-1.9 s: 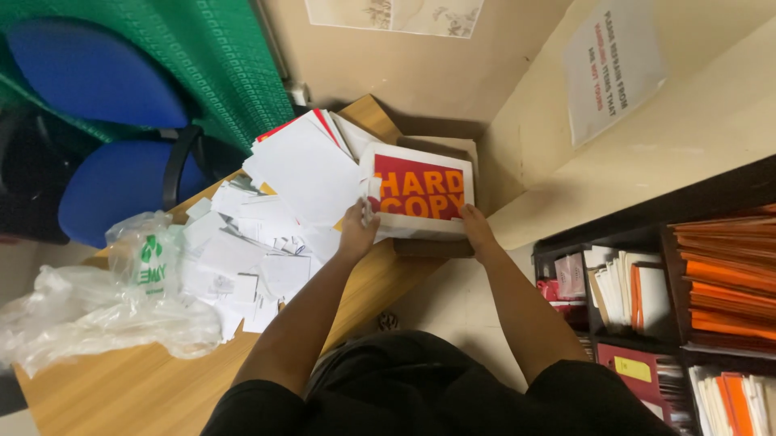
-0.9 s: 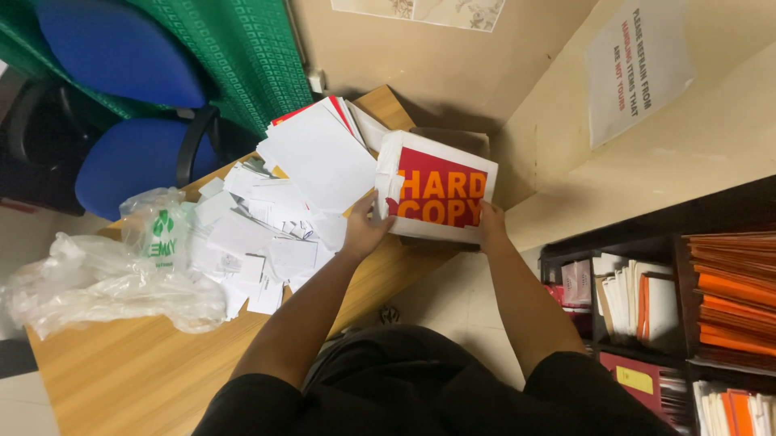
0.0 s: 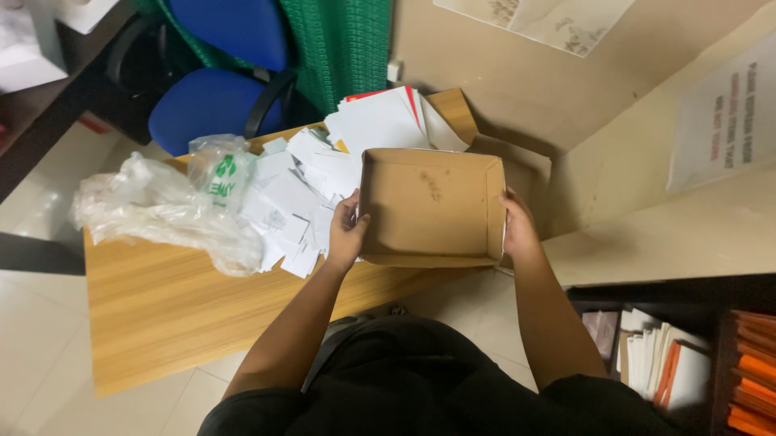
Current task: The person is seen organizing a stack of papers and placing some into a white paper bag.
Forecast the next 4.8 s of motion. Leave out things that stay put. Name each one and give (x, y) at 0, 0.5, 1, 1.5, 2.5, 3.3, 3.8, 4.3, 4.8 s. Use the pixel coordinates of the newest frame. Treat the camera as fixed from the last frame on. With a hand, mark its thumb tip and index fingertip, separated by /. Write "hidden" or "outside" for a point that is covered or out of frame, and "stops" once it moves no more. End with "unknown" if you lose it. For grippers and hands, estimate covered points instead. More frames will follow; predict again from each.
cardboard box lid printed HARD COPY: (432, 207) (377, 223) (277, 255) (196, 295) (174, 307) (172, 314) stops
left hand: (366, 217)/(362, 197) (299, 242)/(292, 222) (176, 284)/(166, 271) (77, 335)/(68, 322) (82, 341)/(63, 328) (185, 289)/(187, 273) (275, 247)/(273, 233) (300, 228)/(280, 221) (308, 231)/(303, 228)
right hand: (503, 198)/(498, 183) (434, 194)/(437, 183) (318, 221)/(323, 206) (228, 250)/(240, 235) (243, 256)/(241, 247) (295, 235)/(293, 227) (342, 239)/(342, 233) (376, 251)/(375, 246) (340, 239)/(340, 233)

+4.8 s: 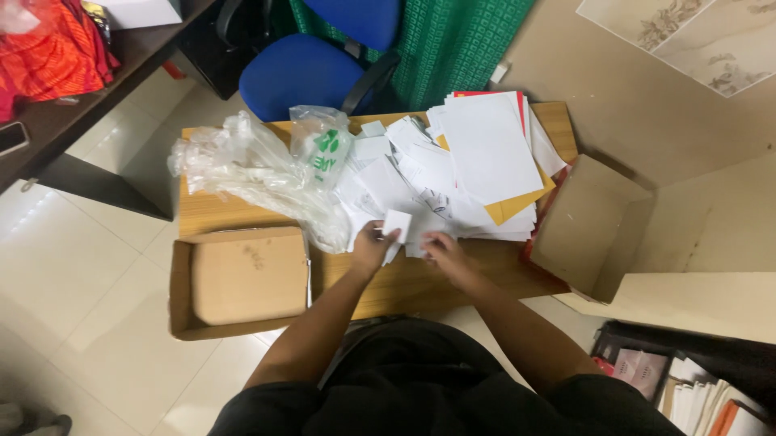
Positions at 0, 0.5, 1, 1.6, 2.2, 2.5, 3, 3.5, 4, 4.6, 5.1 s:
small folded white paper slip: (396, 225) (400, 211) (359, 236) (363, 242) (357, 226) (364, 211) (359, 210) (355, 209) (361, 218) (358, 215) (353, 214)
square folded white paper: hidden hidden hidden (419, 232) (416, 224) (403, 201) (382, 202) (396, 195) (371, 194) (364, 197) (360, 198)
left hand: (398, 232)/(390, 226) (374, 236)/(378, 231) (359, 236)/(361, 225) (362, 243)/(364, 234) (353, 227)/(356, 220) (356, 212)/(364, 204) (372, 219)/(379, 207) (349, 211)/(352, 202) (355, 216)/(342, 204) (350, 212)/(360, 211) (347, 219)/(354, 209)
right hand: (424, 245)/(423, 238) (409, 207)/(407, 206) (394, 221)/(396, 217) (419, 244)/(432, 216) (423, 223)/(428, 222) (420, 198)/(419, 198) (396, 205)/(400, 205) (398, 203)/(402, 199) (380, 208)/(377, 196) (370, 213)/(369, 200) (398, 192)/(385, 193)

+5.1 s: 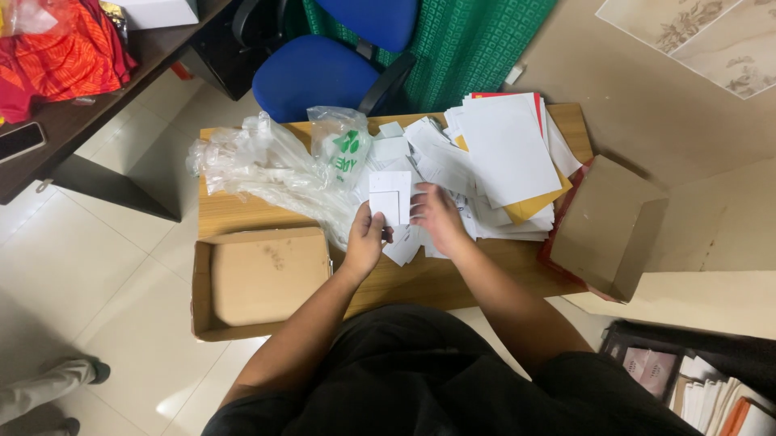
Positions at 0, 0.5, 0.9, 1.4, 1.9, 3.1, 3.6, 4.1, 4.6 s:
folded white paper: hidden (440, 223) (438, 224) (418, 188) (413, 196) (405, 197) (409, 196) (407, 194) hidden
rectangular folded white paper: hidden hidden hidden hidden hidden (444, 227) (442, 215) (430, 176) (412, 181)
right hand: (430, 186)/(415, 187) (424, 233)/(448, 228) (432, 234)/(448, 231) (426, 198)/(426, 196) (416, 204)/(409, 201) (437, 234)/(461, 221) (430, 217)/(435, 213) (441, 191)/(440, 183) (416, 208)/(410, 196)

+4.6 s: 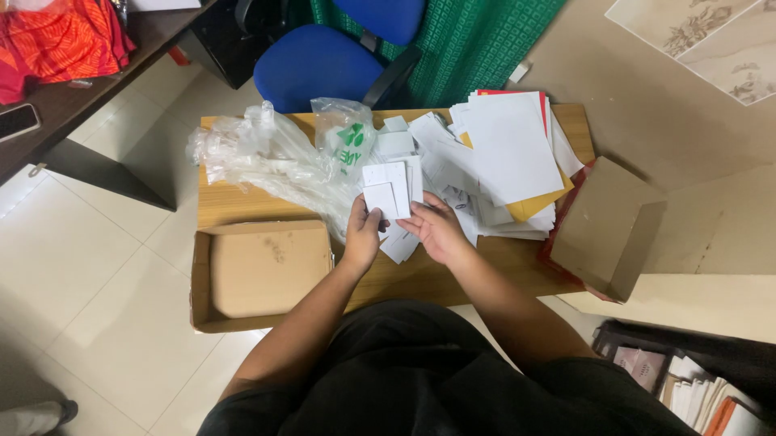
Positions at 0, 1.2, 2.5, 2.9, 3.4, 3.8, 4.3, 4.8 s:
small folded white paper slip: (380, 201) (385, 205) (370, 219) (367, 220) (374, 214) (371, 209) (376, 213) (381, 216)
square folded white paper: (387, 183) (387, 187) (373, 200) (371, 203) (378, 195) (374, 190) hidden hidden
folded white paper: hidden hidden (427, 217) (426, 221) (412, 190) (401, 189) hidden hidden
left hand: (377, 211)/(378, 194) (382, 213)/(385, 199) (371, 222)/(374, 211) (368, 225)/(370, 214) (375, 219)/(377, 206) (371, 213)/(372, 198) (378, 217)/(377, 206) (378, 219)/(381, 203)
right hand: (416, 205)/(409, 193) (405, 212)/(399, 200) (418, 229)/(437, 224) (426, 230)/(431, 230) (419, 200)/(416, 196) (408, 198)/(402, 196) (389, 211)/(384, 196) (388, 217)/(384, 200)

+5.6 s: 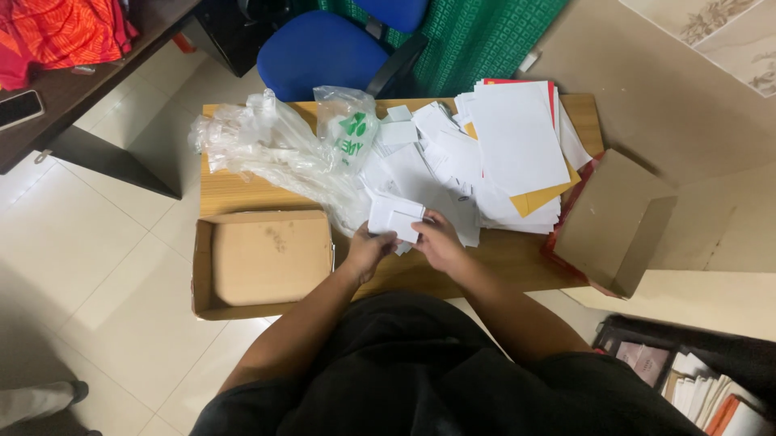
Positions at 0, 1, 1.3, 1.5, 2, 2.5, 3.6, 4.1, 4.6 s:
small folded white paper slip: (398, 223) (429, 247) stops
left hand: (393, 234)/(388, 221) (381, 254)/(385, 249) (356, 248)/(361, 238) (332, 240)/(338, 229) (282, 235)/(286, 225) (280, 241)/(282, 229) (157, 205)/(163, 194) (117, 157)/(127, 148) (109, 157)/(119, 148)
right hand: (415, 223)/(418, 212) (447, 247)/(460, 231) (422, 238)/(433, 224) (395, 228)/(402, 211) (355, 219)/(358, 201) (346, 216)/(346, 197) (252, 191)/(254, 177) (181, 173)/(180, 166) (169, 165)/(171, 159)

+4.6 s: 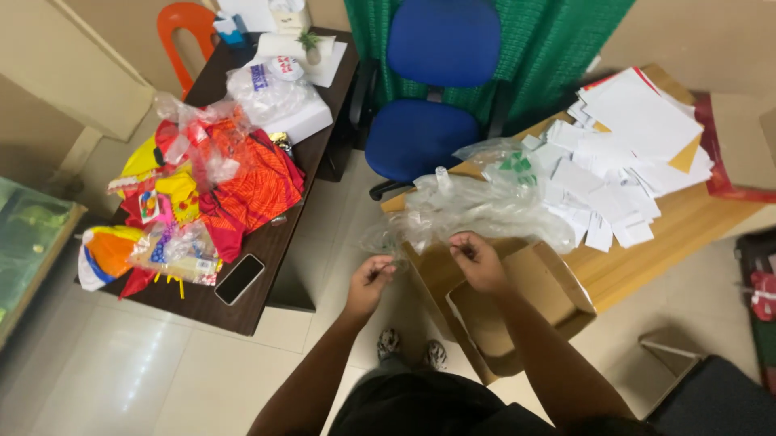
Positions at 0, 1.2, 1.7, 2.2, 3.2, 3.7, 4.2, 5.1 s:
clear printed plastic wrapper: (269, 87) (269, 87) (272, 104) (210, 129) (199, 153) stops
white paper bag with red handles: (286, 103) (286, 103) (279, 115) (280, 114) (283, 95) (271, 126) (308, 146) (422, 235)
left hand: (389, 270)/(390, 260) (263, 183)/(263, 174) (265, 145)/(248, 136) (215, 175)/(210, 170) (271, 210)/(264, 202) (249, 178)/(251, 170) (247, 173)/(252, 158) (371, 221)/(383, 210)
right hand: (453, 250)/(452, 244) (310, 158)/(308, 152) (313, 126)/(322, 106) (317, 126)/(318, 107) (327, 112)/(331, 109) (332, 143)/(329, 127) (352, 148)/(359, 134) (469, 245)/(468, 233)

